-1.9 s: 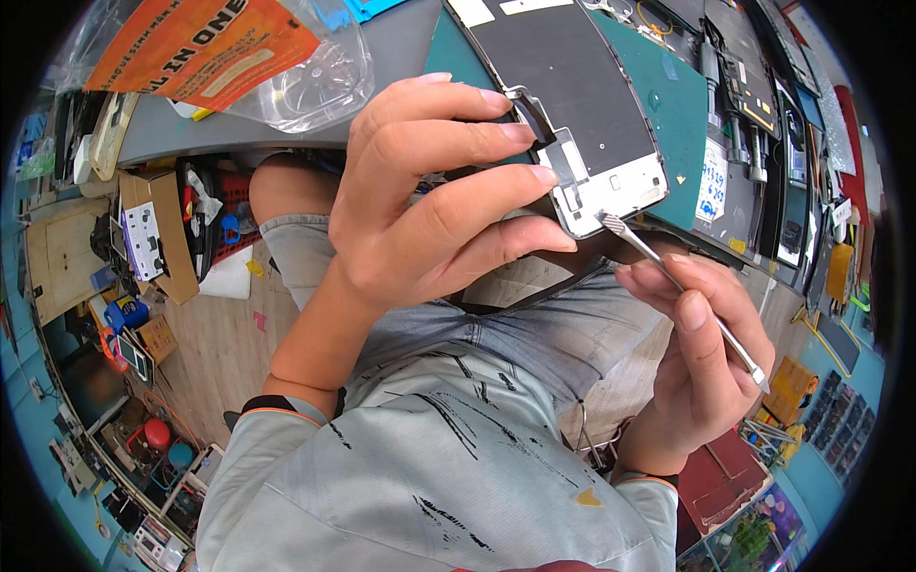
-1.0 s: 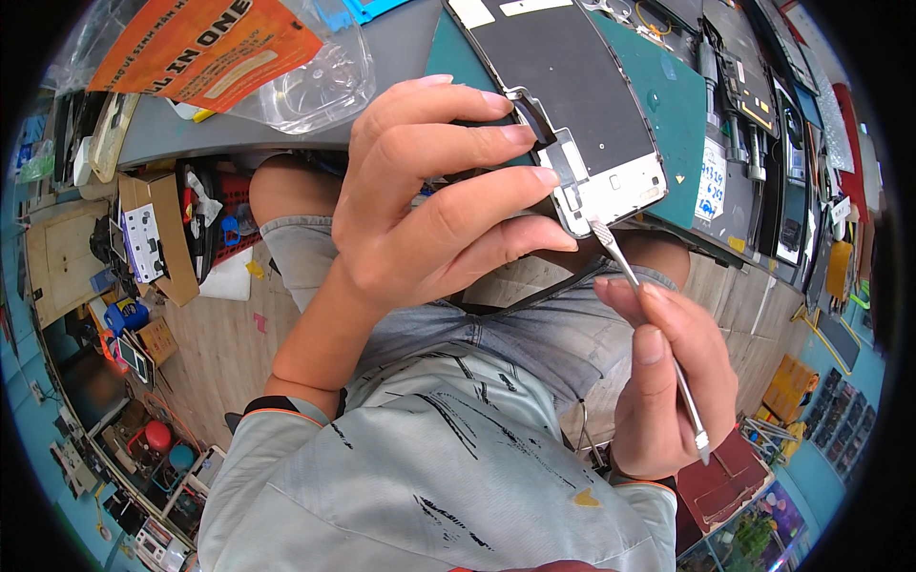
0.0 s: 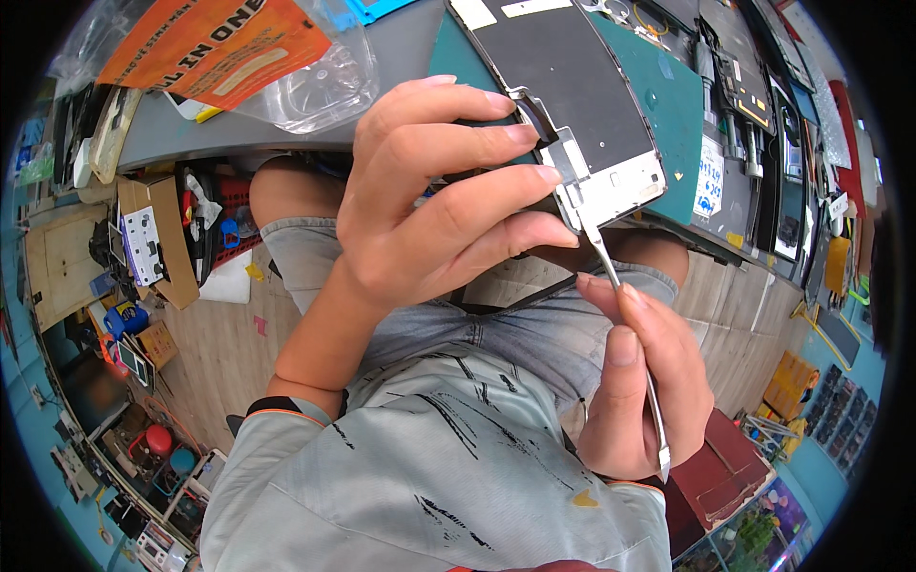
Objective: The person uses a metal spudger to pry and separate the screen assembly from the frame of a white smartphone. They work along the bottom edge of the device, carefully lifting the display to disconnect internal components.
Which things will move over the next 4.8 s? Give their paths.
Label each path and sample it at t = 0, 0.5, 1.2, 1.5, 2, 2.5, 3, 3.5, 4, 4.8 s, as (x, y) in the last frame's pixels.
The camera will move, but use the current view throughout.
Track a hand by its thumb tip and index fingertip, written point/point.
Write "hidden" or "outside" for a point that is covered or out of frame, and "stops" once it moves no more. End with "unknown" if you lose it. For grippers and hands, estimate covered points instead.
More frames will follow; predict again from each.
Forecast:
metal spudger: (635, 329) (633, 329) (595, 289) (596, 284) (597, 276) (643, 362) (721, 334) (765, 531) (768, 282) (724, 246)
left hand: (554, 244)/(541, 174) (553, 245)/(542, 176) (553, 237)/(544, 177) (552, 243)/(539, 175) (553, 233)/(539, 169) (520, 188)/(545, 133) (521, 181)/(547, 139) (527, 187)/(538, 144) stops
right hand: (593, 335)/(612, 287) (596, 334)/(609, 286) (580, 324)/(590, 289) (590, 323)/(596, 286) (586, 319)/(598, 283) (609, 317)/(610, 285) (699, 373)/(715, 315) outside/(768, 562) (773, 338)/(773, 271) (708, 267)/(716, 225)

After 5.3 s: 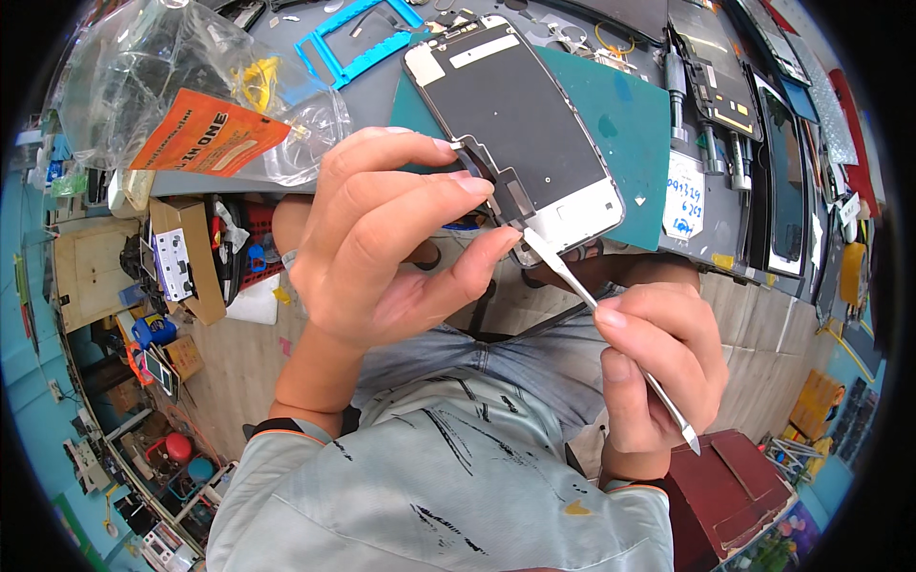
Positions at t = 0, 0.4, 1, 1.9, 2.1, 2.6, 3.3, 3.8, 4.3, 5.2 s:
metal spudger: (608, 322) (598, 315) (591, 321) (586, 321) (586, 321) (589, 320) (596, 314) (596, 310) (594, 307) (587, 305)
left hand: (494, 223)/(475, 184) (493, 225)/(474, 182) (492, 221)/(470, 184) (490, 234)/(502, 210) (486, 234)/(504, 218) (487, 233)/(511, 231) (505, 241)/(508, 234) (506, 240)/(511, 237) (510, 244)/(509, 240) (509, 242)/(512, 228)
right hand: (596, 350)/(603, 313) (585, 345)/(590, 307) (574, 346)/(581, 312) (568, 339)/(576, 306) (570, 339)/(576, 306) (577, 341)/(575, 304) (581, 332)/(581, 296) (580, 332)/(581, 294) (577, 331)/(576, 293) (577, 331)/(566, 301)

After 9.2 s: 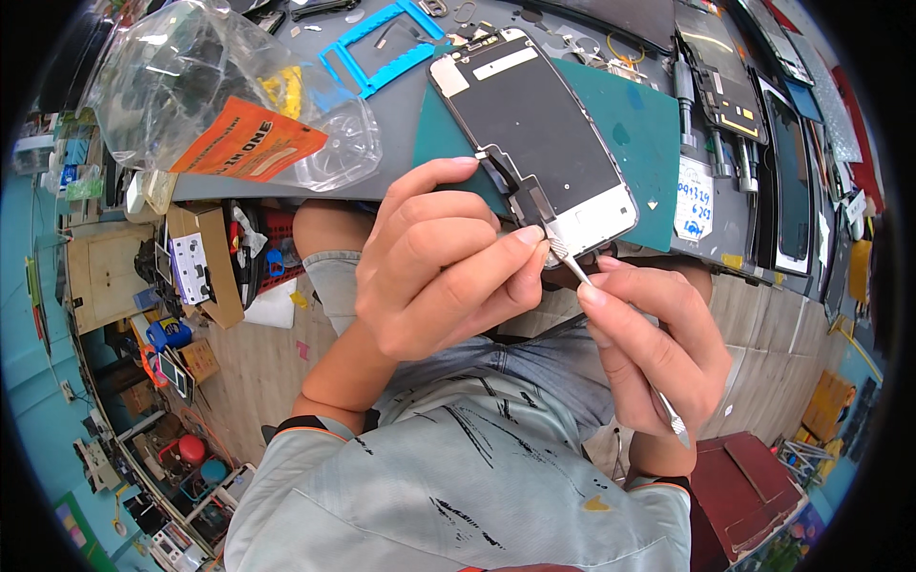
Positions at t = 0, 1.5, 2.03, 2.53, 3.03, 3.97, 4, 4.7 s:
metal spudger: (603, 300) (722, 252) (698, 241) (632, 308) (619, 304) (616, 319) (616, 320) (621, 312)
left hand: (527, 243)/(531, 234) (521, 241)/(530, 228) (524, 234)/(528, 224) (523, 232)/(527, 230) (522, 236)/(527, 229) (535, 266)/(540, 248) stops
right hand: (587, 324)/(580, 288) (703, 269)/(704, 215) (678, 242)/(676, 196) (631, 343)/(616, 293) (624, 335)/(596, 283) (611, 346)/(591, 301) (612, 347)/(591, 302) (613, 336)/(588, 294)

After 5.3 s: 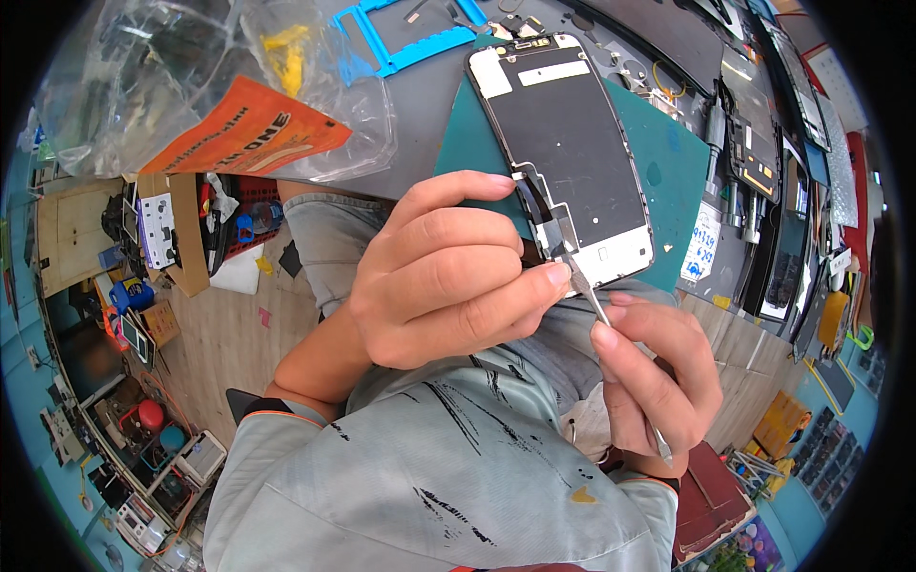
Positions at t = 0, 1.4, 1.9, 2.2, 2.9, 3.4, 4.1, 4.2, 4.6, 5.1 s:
metal spudger: (615, 340) (634, 321) (633, 321) (631, 323) (629, 328) (635, 330) (638, 331) (633, 334) (625, 342) (624, 338)
right hand: (597, 353)/(589, 326) (613, 340)/(611, 303) (617, 334)/(612, 302) (610, 339)/(607, 304) (598, 350)/(599, 317) (605, 340)/(612, 302) (602, 341)/(614, 303) (600, 343)/(610, 308) (594, 344)/(599, 316) (591, 342)/(597, 312)

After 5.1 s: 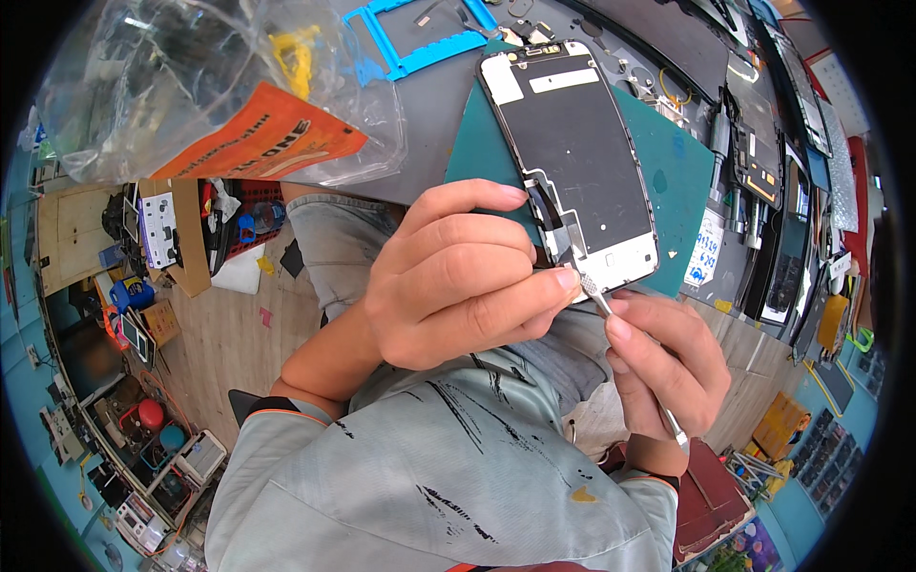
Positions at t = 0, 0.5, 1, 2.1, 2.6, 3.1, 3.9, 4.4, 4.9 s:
metal spudger: (628, 340) (627, 341) (627, 342) (707, 344) (747, 291) (741, 269) stops
clear plastic bottle with orange label: (243, 97) (243, 97) (243, 97) (243, 97) (243, 97) (327, 17) (592, 47) (599, 33) (593, 23)
left hand: (554, 298)/(565, 274) (554, 300)/(564, 276) (555, 299)/(566, 276) (542, 260)/(558, 260) (448, 244)/(350, 246) (380, 95)/outside (525, 5)/outside (548, 4)/outside (535, 8)/outside
right hand: (595, 345)/(603, 316) (599, 344)/(605, 313) (606, 349)/(599, 321) (683, 398)/(695, 324) (744, 301)/(748, 265) (745, 272)/(741, 235) (742, 252)/(728, 216) (736, 252)/(726, 217) (733, 252)/(725, 213)

